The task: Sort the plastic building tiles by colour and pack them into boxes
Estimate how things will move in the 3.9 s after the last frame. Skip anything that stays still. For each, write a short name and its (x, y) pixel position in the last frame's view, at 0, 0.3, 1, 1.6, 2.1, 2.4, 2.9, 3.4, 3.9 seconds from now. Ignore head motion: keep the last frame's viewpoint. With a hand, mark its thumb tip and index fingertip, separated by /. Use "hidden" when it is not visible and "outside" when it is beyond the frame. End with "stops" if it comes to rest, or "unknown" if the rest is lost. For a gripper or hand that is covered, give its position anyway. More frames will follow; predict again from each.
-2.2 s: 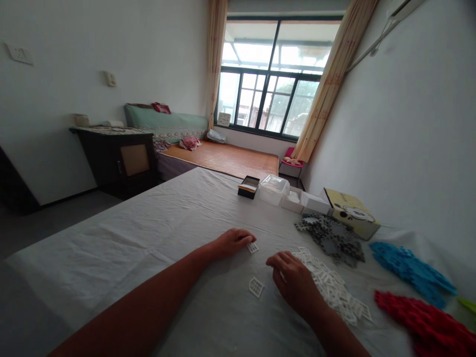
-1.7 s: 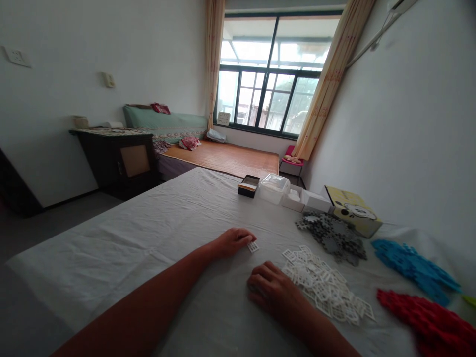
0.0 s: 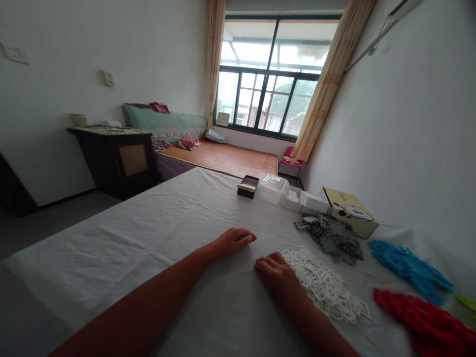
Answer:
right hand: (259, 271)/(254, 273) (265, 271)/(255, 270) (284, 263)/(277, 260) (270, 268)/(265, 264) (262, 273)/(255, 268) (255, 281)/(248, 276) (255, 278)/(251, 271) (261, 285)/(253, 270) (266, 308)/(257, 287)

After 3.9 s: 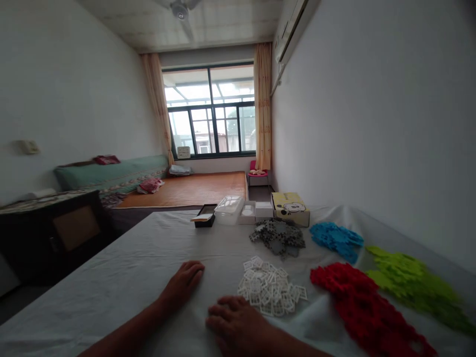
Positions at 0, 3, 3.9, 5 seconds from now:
black rectangular box: (205, 215) (193, 259) (185, 313) (223, 307)
flat white lid: (202, 218) (191, 257) (215, 254) (217, 253)
left hand: (200, 275)/(205, 273) (185, 281)/(189, 276) outside/(181, 356) (204, 269)/(208, 264)
right hand: (216, 347)/(206, 328) (229, 322)/(219, 318) (228, 265)/(223, 252) (254, 276)/(253, 268)

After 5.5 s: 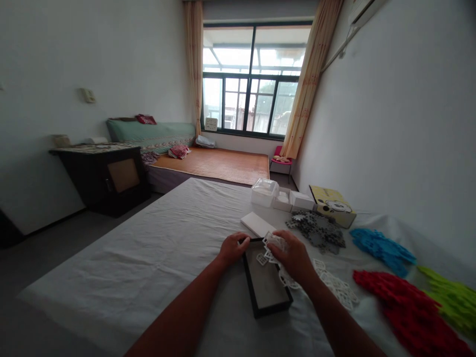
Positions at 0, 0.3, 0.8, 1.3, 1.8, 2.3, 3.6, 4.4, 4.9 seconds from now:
pile of white tiles: (280, 260) (263, 275) stops
right hand: (272, 244)/(273, 237) (264, 253)/(257, 245) unknown

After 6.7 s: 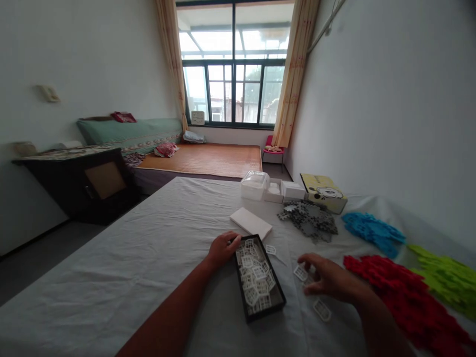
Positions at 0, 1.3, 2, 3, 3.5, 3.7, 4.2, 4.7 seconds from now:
flat white lid: (251, 223) (251, 223) (251, 223) (248, 223) (267, 246) (273, 269) (268, 273) (261, 267)
left hand: (241, 237)/(243, 243) (241, 238)/(242, 243) (240, 238)/(240, 246) (240, 244)/(244, 242) (235, 237)/(233, 248) (234, 237)/(232, 250) (235, 236)/(231, 251) (238, 240)/(239, 246)
right hand: (307, 285)/(301, 267) (333, 320)/(317, 300) (271, 249)/(268, 244) (260, 239)/(260, 222) (284, 269)/(282, 244) (295, 300)/(287, 272) (287, 306)/(278, 279) (277, 303)/(271, 276)

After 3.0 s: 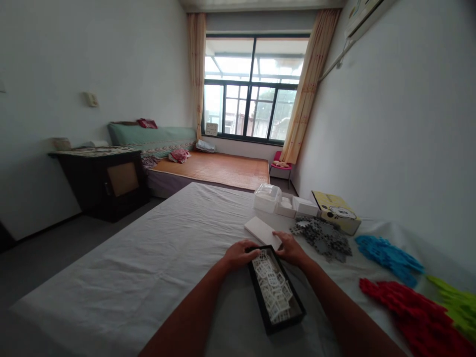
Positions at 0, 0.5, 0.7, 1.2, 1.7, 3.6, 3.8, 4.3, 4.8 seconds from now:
black rectangular box: (274, 290) (274, 283) (272, 285) (269, 287) (270, 286) outside outside stops
flat white lid: (263, 233) (286, 255) (292, 279) (286, 282) (280, 275) outside outside stops
left hand: (258, 251)/(260, 250) (252, 244)/(249, 255) (252, 244)/(248, 256) (253, 243)/(248, 258) (256, 247)/(255, 253) (256, 250)/(256, 249) (275, 259)/(277, 258) (267, 252)/(274, 252) (268, 254)/(275, 253)
right hand: (274, 250)/(274, 234) (303, 280)/(299, 255) (314, 312)/(305, 283) (306, 317)/(296, 289) (296, 312)/(289, 286) outside outside (294, 224)/(289, 217) (279, 212)/(280, 211)

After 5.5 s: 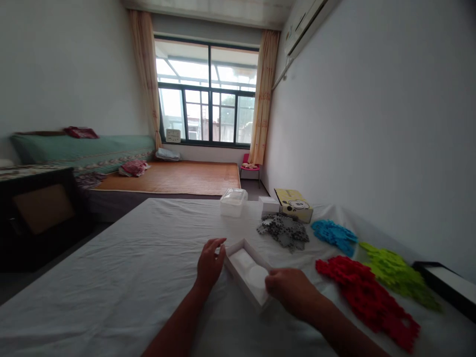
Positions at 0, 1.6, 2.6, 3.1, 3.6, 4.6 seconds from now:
shallow white box: (249, 275) (253, 288) stops
white moulded box insert: (251, 272) (299, 272) stops
pile of red tiles: (366, 298) (366, 298) hidden hidden (354, 297) (354, 297)
pile of lime green tiles: (398, 274) (398, 274) (398, 274) (398, 274) (398, 274) (382, 265)
left hand: (223, 247)/(227, 240) (238, 262)/(241, 253) stops
right hand: (277, 292)/(272, 295) (378, 241)/(373, 238) unknown

